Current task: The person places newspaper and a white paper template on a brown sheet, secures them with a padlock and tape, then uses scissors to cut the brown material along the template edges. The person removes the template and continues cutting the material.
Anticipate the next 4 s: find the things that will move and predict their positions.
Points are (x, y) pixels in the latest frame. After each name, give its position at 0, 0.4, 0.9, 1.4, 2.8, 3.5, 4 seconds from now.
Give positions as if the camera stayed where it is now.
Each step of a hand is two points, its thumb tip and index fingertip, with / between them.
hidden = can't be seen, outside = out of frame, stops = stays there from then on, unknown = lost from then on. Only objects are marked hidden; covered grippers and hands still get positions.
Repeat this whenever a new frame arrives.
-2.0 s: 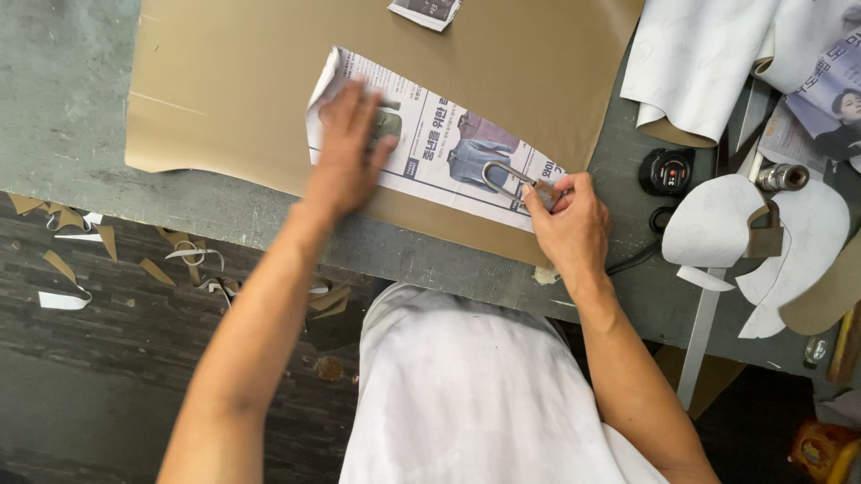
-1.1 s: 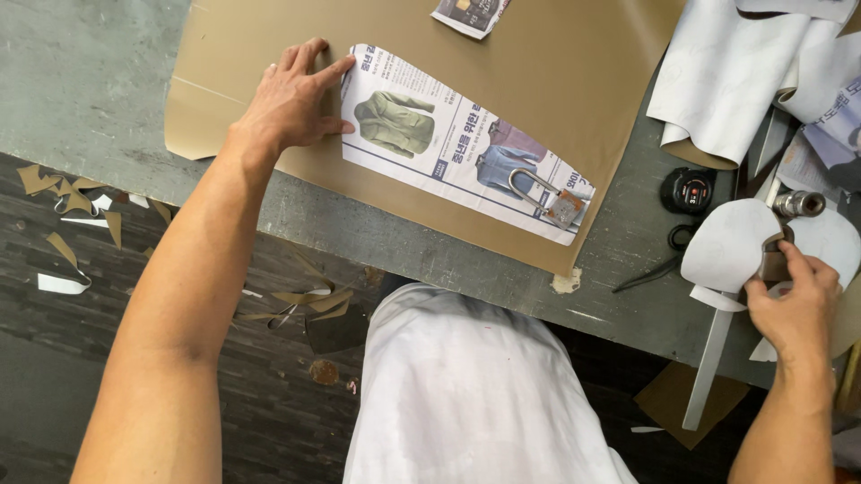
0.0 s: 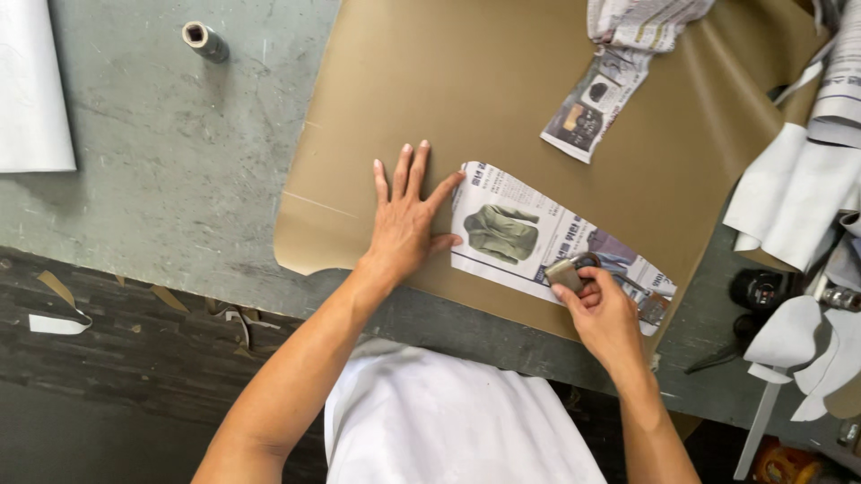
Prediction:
wide padlock with dark shackle: (570, 273) (501, 207) (490, 202) stops
red and black scissors: (858, 302) (858, 302) (858, 302) (858, 302) (858, 302) (812, 350) (821, 365)
dark metal socket: hidden hidden hidden hidden (764, 341) (731, 337) (731, 337)
left hand: (456, 245)/(461, 172) (455, 244)/(459, 169) (455, 219)/(448, 173) (479, 232)/(474, 199) (428, 289)/(423, 270) (430, 289)/(424, 270) (425, 282)/(420, 263)
right hand: (556, 286)/(577, 273) (485, 229)/(507, 221) (633, 291)/(639, 278) (710, 367)/(716, 348) (748, 335)/(786, 321) (747, 360)/(798, 332) (781, 372)/(794, 344)

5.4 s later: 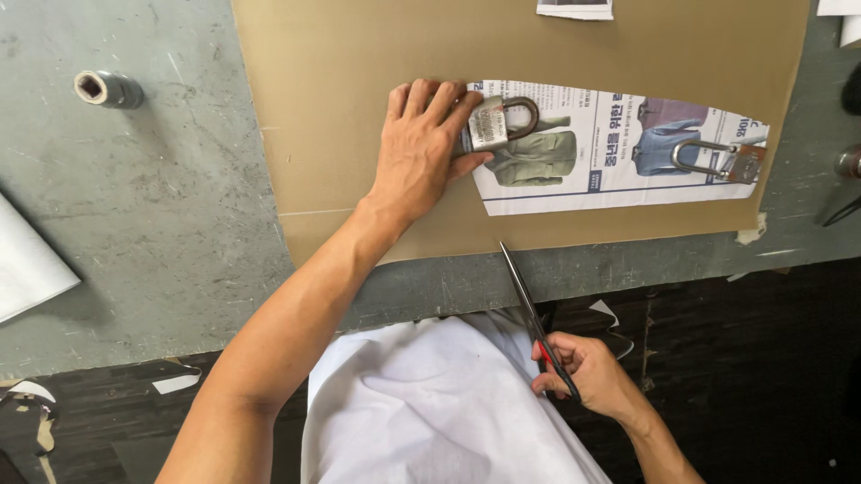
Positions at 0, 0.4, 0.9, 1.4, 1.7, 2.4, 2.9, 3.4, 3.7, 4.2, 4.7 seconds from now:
red and black scissors: (535, 327) (529, 329) (516, 303) (509, 296) (506, 289) (492, 252) (488, 236) (477, 225) (466, 214) (446, 210) (660, 209)
left hand: (485, 160)/(476, 93) (461, 192)/(452, 120) (436, 257)/(435, 132) (437, 260)/(399, 133) (437, 261)/(397, 133) (437, 260)/(396, 132) (436, 259)/(396, 133) (436, 257)/(396, 132) (435, 257)/(396, 133) (422, 250)/(394, 132) (428, 196)/(395, 131)
right hand: (530, 384)/(534, 362) (520, 383)/(525, 359) (504, 362)/(511, 339) (496, 351)/(506, 330) (492, 346)/(504, 326) (475, 313)/(488, 294) (469, 291)/(481, 275) (456, 276)/(462, 259) (440, 266)/(448, 255) (415, 249)/(423, 247) (630, 260)/(630, 246)

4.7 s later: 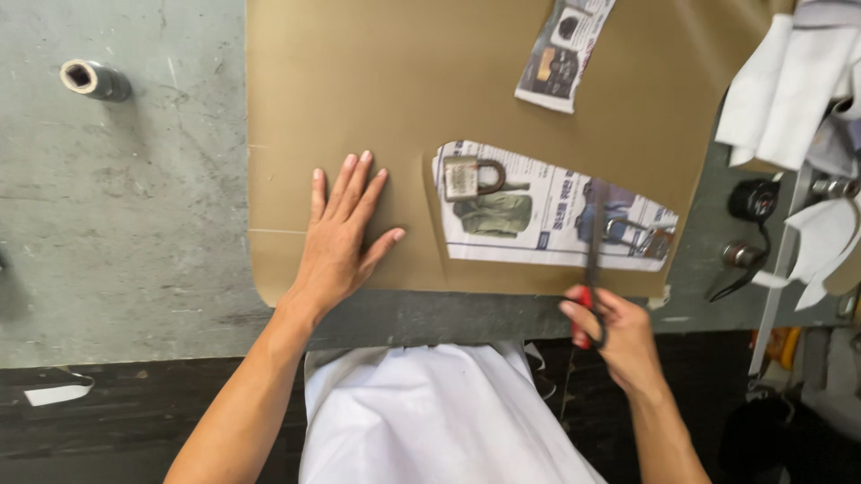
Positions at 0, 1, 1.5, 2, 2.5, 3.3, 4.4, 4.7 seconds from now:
red and black scissors: (592, 269) (744, 255) (742, 239) (739, 239) (727, 237) (704, 220) (667, 196) (666, 193)
left hand: (400, 231)/(380, 169) (662, 270)/(672, 214) (661, 271)/(672, 212) (665, 270)/(671, 210) (664, 271)/(667, 209) (668, 272)/(661, 210) stops
right hand: (565, 311)/(566, 298) (763, 295)/(751, 274) (761, 280)/(748, 257) (757, 281)/(745, 259) (748, 280)/(734, 256) (725, 263)/(712, 240) (697, 241)/(682, 218) (692, 238)/(681, 215)

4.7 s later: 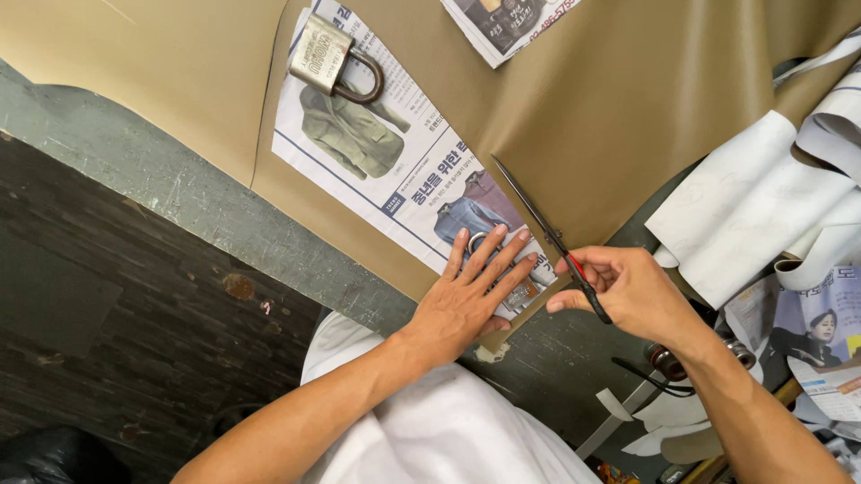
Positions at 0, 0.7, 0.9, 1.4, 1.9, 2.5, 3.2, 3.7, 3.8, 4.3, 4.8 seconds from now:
red and black scissors: (557, 243) (525, 200) (523, 196) (502, 176) (501, 169) (478, 141) (467, 114) (461, 90) (459, 84) (467, 58) (484, 40)
left hand: (504, 329)/(536, 258) (506, 331)/(530, 259) (506, 329)/(529, 259) (507, 330)/(532, 259) (364, 116)/(335, 37) (367, 116)/(339, 13) (304, 1)/outside outside outside outside outside
right hand: (548, 304)/(558, 278) (519, 261)/(528, 241) (514, 254)/(527, 239) (496, 234)/(510, 215) (491, 231)/(505, 207) (470, 203)/(484, 182) (460, 175)/(471, 154) (457, 151)/(473, 134) (460, 145)/(477, 128) (478, 117)/(489, 92) (510, 94)/(519, 69)

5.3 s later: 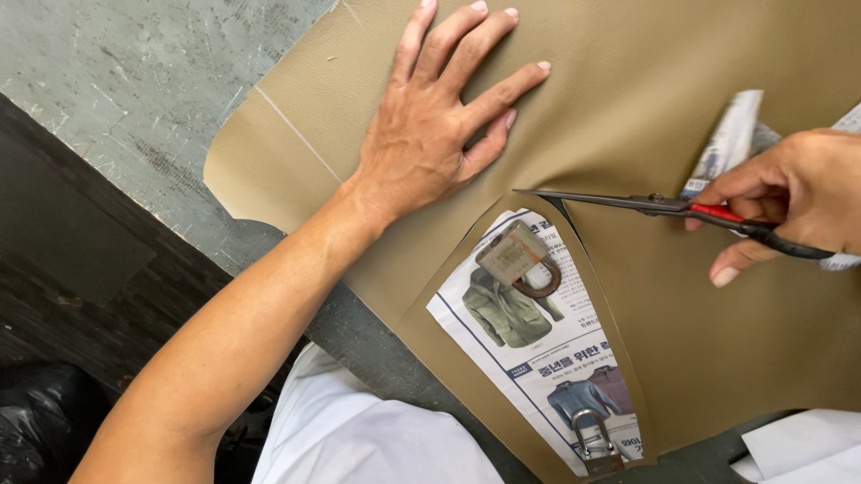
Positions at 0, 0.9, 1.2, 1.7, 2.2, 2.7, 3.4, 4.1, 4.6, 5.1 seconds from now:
red and black scissors: (666, 207) (675, 160) (667, 152) (693, 305) (435, 378) (356, 280) (367, 196) (371, 176) (393, 234) (410, 297)
large brown leather sheet: (585, 148) (585, 148) (585, 148) (614, 123) (619, 144) (636, 185) (601, 190) (597, 192) (600, 190) (611, 180)
left hand: (497, 116)/(533, 70) (503, 119)/(539, 69) (502, 115)/(535, 67) (505, 109)/(539, 59) (511, 165)/(553, 176) (485, 171)/(539, 195) (495, 161)/(536, 193) (488, 153)/(534, 190) (491, 151)/(536, 188) (493, 147)/(533, 194)
right hand: (719, 276)/(707, 226) (765, 194)/(721, 154) (767, 181)/(710, 141) (670, 383)/(687, 343) (392, 437)/(403, 412) (291, 312)/(302, 294) (304, 170)/(319, 171) (310, 141)/(311, 149) (325, 231)/(332, 232) (361, 347)/(377, 336)

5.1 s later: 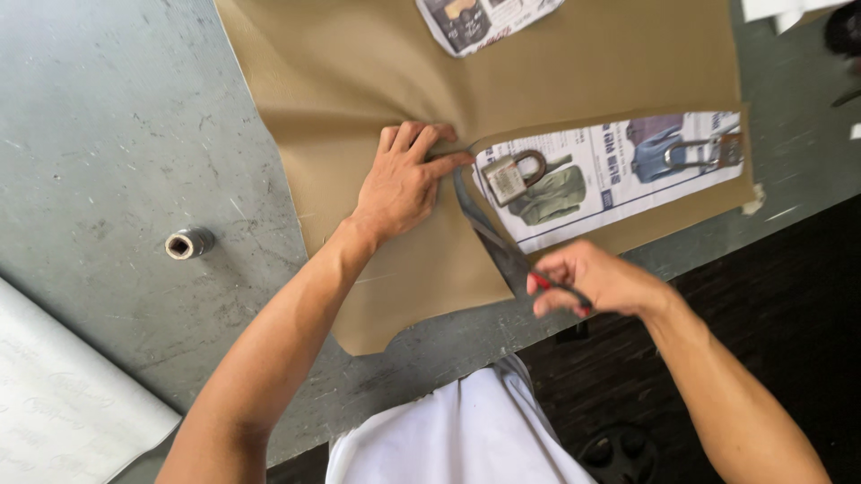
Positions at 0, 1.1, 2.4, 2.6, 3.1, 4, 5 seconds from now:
newspaper pattern template: (605, 172) (605, 172) (615, 171) (612, 203) (604, 191) (609, 224) (547, 110)
wide padlock with dark shackle: (513, 176) (517, 180) (801, 81) stops
red and black scissors: (518, 263) (850, 125) (844, 132) stops
tapered brown leather piece: (612, 215) (612, 215) (612, 215) (605, 159) (650, 238) (670, 191) (639, 207)
white marking pencil: hidden outside outside outside outside hidden (668, 237)
left hand: (433, 177)/(470, 160) (555, 200)/(547, 157) (648, 146)/(629, 110) (636, 190)/(609, 158) (610, 195)/(611, 181) (603, 274)/(583, 256) (596, 168)/(558, 119)
right hand: (539, 308)/(537, 295) (825, 181)/outside outside outside outside (685, 240)/(692, 210) (659, 234)/(647, 218)

